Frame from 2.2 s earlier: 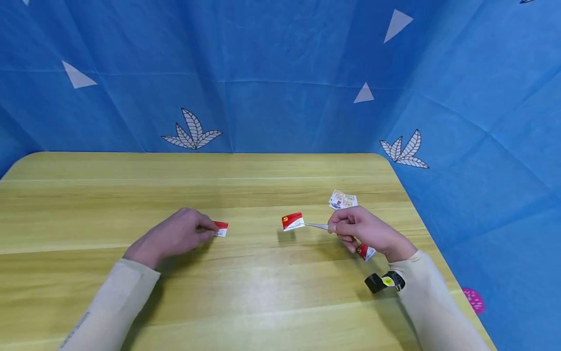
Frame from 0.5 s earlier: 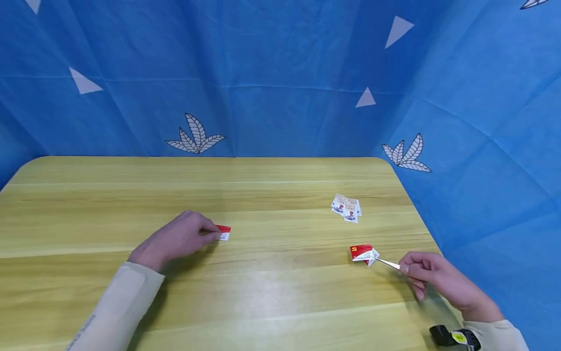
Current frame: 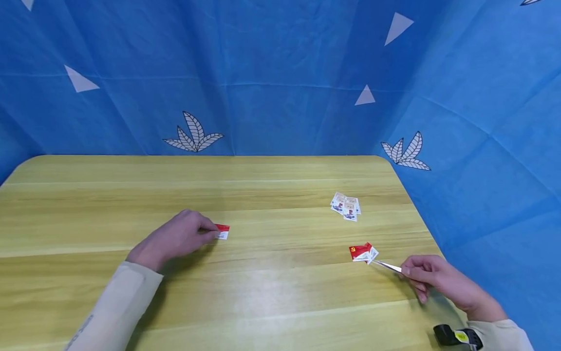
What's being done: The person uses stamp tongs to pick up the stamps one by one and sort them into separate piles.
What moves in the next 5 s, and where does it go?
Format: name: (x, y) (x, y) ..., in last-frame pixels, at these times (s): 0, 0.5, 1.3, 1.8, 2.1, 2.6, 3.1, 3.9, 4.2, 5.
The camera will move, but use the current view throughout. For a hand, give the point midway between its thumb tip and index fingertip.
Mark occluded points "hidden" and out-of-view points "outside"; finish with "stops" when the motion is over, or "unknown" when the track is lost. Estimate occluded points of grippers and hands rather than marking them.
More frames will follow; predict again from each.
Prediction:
metal stamp tongs: (395, 268) (394, 262) (349, 238) (324, 228) (307, 223) (290, 226) (265, 227) (252, 228) (250, 227) (244, 230)
right hand: (404, 274) (402, 267) (356, 242) (330, 231) (316, 225) (298, 228) (274, 229) (261, 230) (258, 230) (251, 231)

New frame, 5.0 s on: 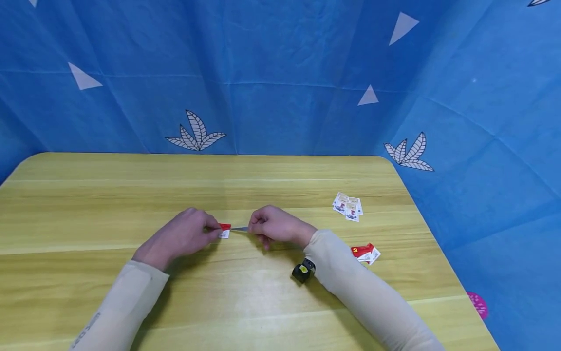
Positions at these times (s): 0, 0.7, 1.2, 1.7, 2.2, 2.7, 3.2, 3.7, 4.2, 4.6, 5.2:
metal stamp tongs: (245, 229) (248, 230) (266, 224) (291, 222) (319, 219) (341, 220) (355, 229) (367, 238) (387, 248) (394, 249) (408, 243)
red and white flag stamp: (224, 231) (225, 230) (240, 223) (265, 218) (293, 214) (313, 213) (327, 223) (339, 232) (357, 244) (365, 245) (363, 246)
left hand: (224, 234) (225, 236) (213, 229) (195, 226) (195, 228) stops
right hand: (253, 231) (255, 231) (275, 226) (299, 225) (327, 222) (348, 223) (362, 231) (375, 241) (395, 252) (402, 252) (414, 247)

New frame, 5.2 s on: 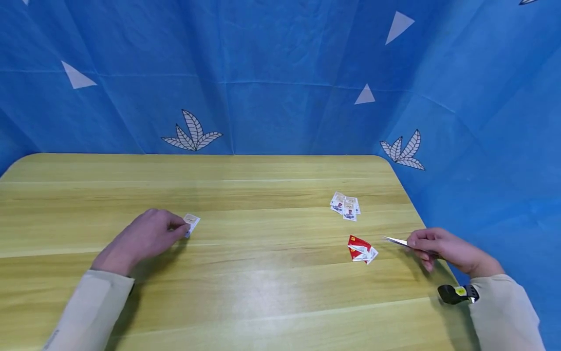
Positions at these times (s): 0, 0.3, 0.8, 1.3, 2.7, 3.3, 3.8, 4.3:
metal stamp tongs: (403, 242) (400, 229) (384, 223) (364, 219) (277, 222) (258, 220) (241, 220) (226, 218)
right hand: (409, 245) (408, 235) (389, 228) (370, 225) (285, 225) (267, 224) (250, 222) (236, 222)

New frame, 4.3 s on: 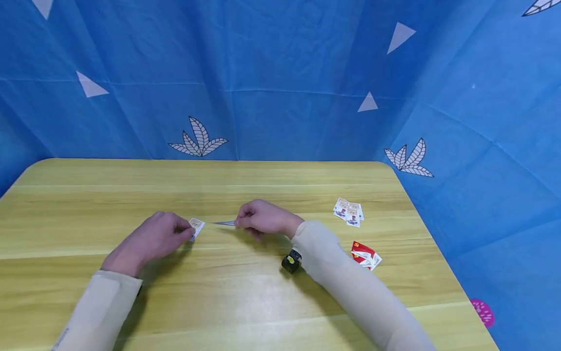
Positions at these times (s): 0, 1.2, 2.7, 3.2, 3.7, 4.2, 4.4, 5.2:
metal stamp tongs: (231, 223) (219, 224) (235, 218) (261, 214) (281, 213) (299, 211) (309, 209) (358, 210)
white illustrated stamp: (195, 227) (194, 228) (209, 224) (233, 218) (253, 216) (271, 213) (281, 212) (329, 208)
left hand: (197, 231) (197, 232) (198, 233) (193, 231) (192, 231) (184, 228) stops
right hand: (241, 227) (228, 226) (244, 220) (269, 215) (290, 213) (308, 212) (317, 211) (366, 214)

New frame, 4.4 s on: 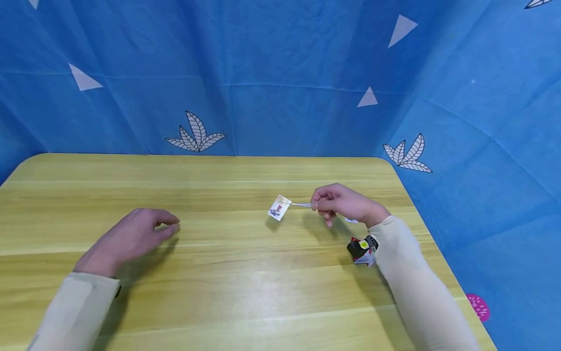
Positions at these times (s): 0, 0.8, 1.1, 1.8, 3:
metal stamp tongs: (308, 205) (357, 205) (364, 209) (370, 215) (403, 231)
white illustrated stamp: (280, 208) (328, 204) (334, 206) (344, 212) (343, 214)
right hand: (316, 207) (365, 209) (371, 212) (377, 217) (400, 228)

